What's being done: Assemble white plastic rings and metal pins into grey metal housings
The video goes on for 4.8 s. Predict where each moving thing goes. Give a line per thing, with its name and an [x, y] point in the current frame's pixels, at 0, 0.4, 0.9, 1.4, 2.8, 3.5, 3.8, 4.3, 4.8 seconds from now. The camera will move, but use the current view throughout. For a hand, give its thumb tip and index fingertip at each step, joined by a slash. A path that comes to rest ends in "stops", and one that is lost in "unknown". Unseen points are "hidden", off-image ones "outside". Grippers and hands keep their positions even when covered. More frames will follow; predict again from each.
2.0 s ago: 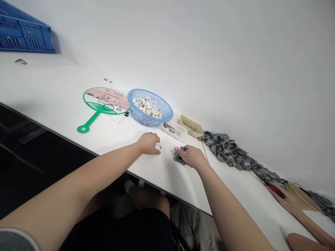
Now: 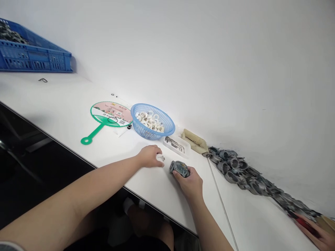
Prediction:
grey metal housing: [180, 169] [172, 158] stops
white plastic ring: [160, 158] [158, 149] [164, 153] [173, 157] stops
left hand: [164, 166]/[161, 156] [162, 153]/[160, 149] [169, 159]/[169, 149] [175, 164]/[176, 157] [171, 163]/[173, 155] [172, 163]/[177, 156] [171, 163]/[177, 151] stops
right hand: [176, 170]/[183, 169] [169, 158]/[176, 157] [166, 161]/[171, 157] [168, 164]/[171, 158] stops

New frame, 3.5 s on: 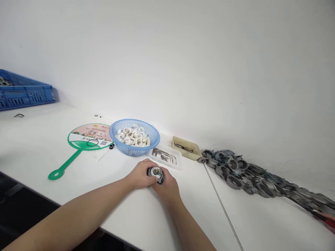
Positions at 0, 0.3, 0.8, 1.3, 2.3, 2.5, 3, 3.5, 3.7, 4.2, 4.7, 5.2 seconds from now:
left hand: [155, 179]/[160, 168] [154, 178]/[159, 163] [154, 178]/[159, 162] [154, 177]/[158, 162] [155, 178]/[157, 162] [156, 177]/[156, 161] [155, 177]/[156, 160] [157, 178]/[156, 160] [157, 178]/[156, 160] [156, 175]/[157, 159] [156, 175]/[157, 159] [154, 176]/[155, 161]
right hand: [153, 180]/[156, 170] [153, 180]/[155, 169] [152, 180]/[155, 169] [152, 179]/[155, 169] [152, 180]/[156, 169] [151, 179]/[155, 169] [151, 182]/[156, 167] [173, 172]/[176, 165] [177, 160]/[181, 158] [161, 155]/[162, 154] [163, 154]/[161, 151] [170, 149]/[167, 148]

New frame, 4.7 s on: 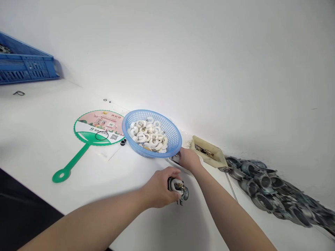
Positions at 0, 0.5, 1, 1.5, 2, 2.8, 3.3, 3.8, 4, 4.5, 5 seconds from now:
thin metal pin: hidden hidden [191, 198] [185, 196] [184, 195] [183, 193] [182, 193] stops
left hand: [179, 196]/[180, 171] [176, 197]/[177, 174] [177, 197]/[177, 174] [178, 196]/[177, 175] [177, 196]/[177, 177] [179, 196]/[177, 176] [179, 196]/[176, 175] [178, 196]/[176, 175] [177, 196]/[175, 175] [176, 196]/[175, 173] [175, 195]/[177, 175]
right hand: [181, 159]/[179, 154] [194, 158]/[189, 155] [194, 199]/[196, 197] [186, 198]/[188, 195] [186, 196]/[190, 198] [186, 194]/[190, 197] [185, 195]/[188, 198] [185, 196]/[187, 200] [183, 197]/[185, 200] [182, 200]/[179, 199] [180, 199]/[180, 193]

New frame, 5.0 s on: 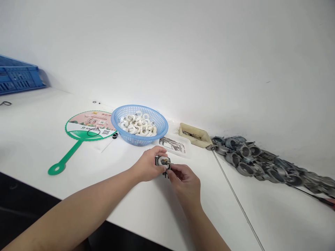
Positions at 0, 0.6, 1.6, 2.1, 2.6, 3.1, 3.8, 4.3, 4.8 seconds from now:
left hand: [165, 168]/[166, 153] [164, 169]/[166, 151] [163, 169]/[165, 151] [164, 168]/[165, 152] [164, 167]/[165, 152] [167, 169]/[163, 153] [166, 170]/[168, 157] [166, 173]/[166, 163] [167, 171]/[167, 164]
right hand: [170, 170]/[170, 166] [169, 169]/[169, 159] [168, 170]/[168, 161] stops

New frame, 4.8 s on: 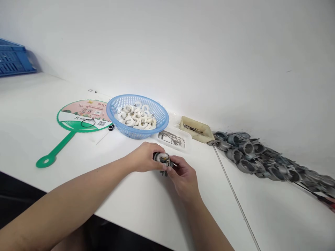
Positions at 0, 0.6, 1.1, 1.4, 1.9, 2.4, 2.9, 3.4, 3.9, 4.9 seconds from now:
grey metal housing: [163, 161] [161, 163] [161, 168] [161, 167] [161, 167] [161, 168] [161, 168] [162, 168] [160, 170] [163, 168]
white plastic ring: [162, 158] [160, 160] [160, 165] [160, 164] [160, 164] [160, 164] [160, 164] [161, 165] stops
left hand: [166, 167]/[166, 159] [163, 170]/[166, 162] [160, 173]/[164, 164] [161, 173]/[163, 163] [163, 172]/[161, 164] [163, 173]/[164, 164] [163, 174]/[165, 164] [166, 174]/[163, 164] [164, 177]/[165, 166] [168, 174]/[159, 164]
right hand: [167, 166]/[167, 157] [167, 167]/[167, 160] [166, 171]/[165, 164] [166, 170]/[166, 163] [166, 170]/[166, 162] [166, 172]/[166, 162] [167, 171]/[166, 164] [168, 171]/[167, 162] [166, 175]/[167, 167] [171, 170]/[169, 173]

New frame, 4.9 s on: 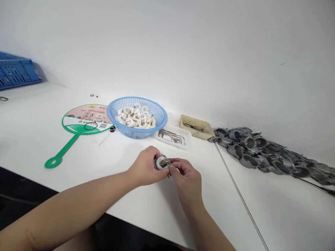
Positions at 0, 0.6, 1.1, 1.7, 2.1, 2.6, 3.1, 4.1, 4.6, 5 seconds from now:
left hand: [168, 170]/[159, 161] [169, 169]/[160, 160] [168, 169]/[163, 160] [168, 170]/[164, 161] [165, 169]/[165, 163] [165, 171]/[164, 165] [163, 167]/[161, 162] [163, 167]/[163, 158] [161, 165]/[166, 150] [162, 164]/[165, 148]
right hand: [171, 166]/[169, 169] [173, 167]/[172, 171] [173, 166]/[172, 172] [173, 168]/[173, 173] [174, 169]/[174, 174] [174, 170]/[170, 173] [171, 171]/[170, 177] [171, 167]/[170, 171] unknown

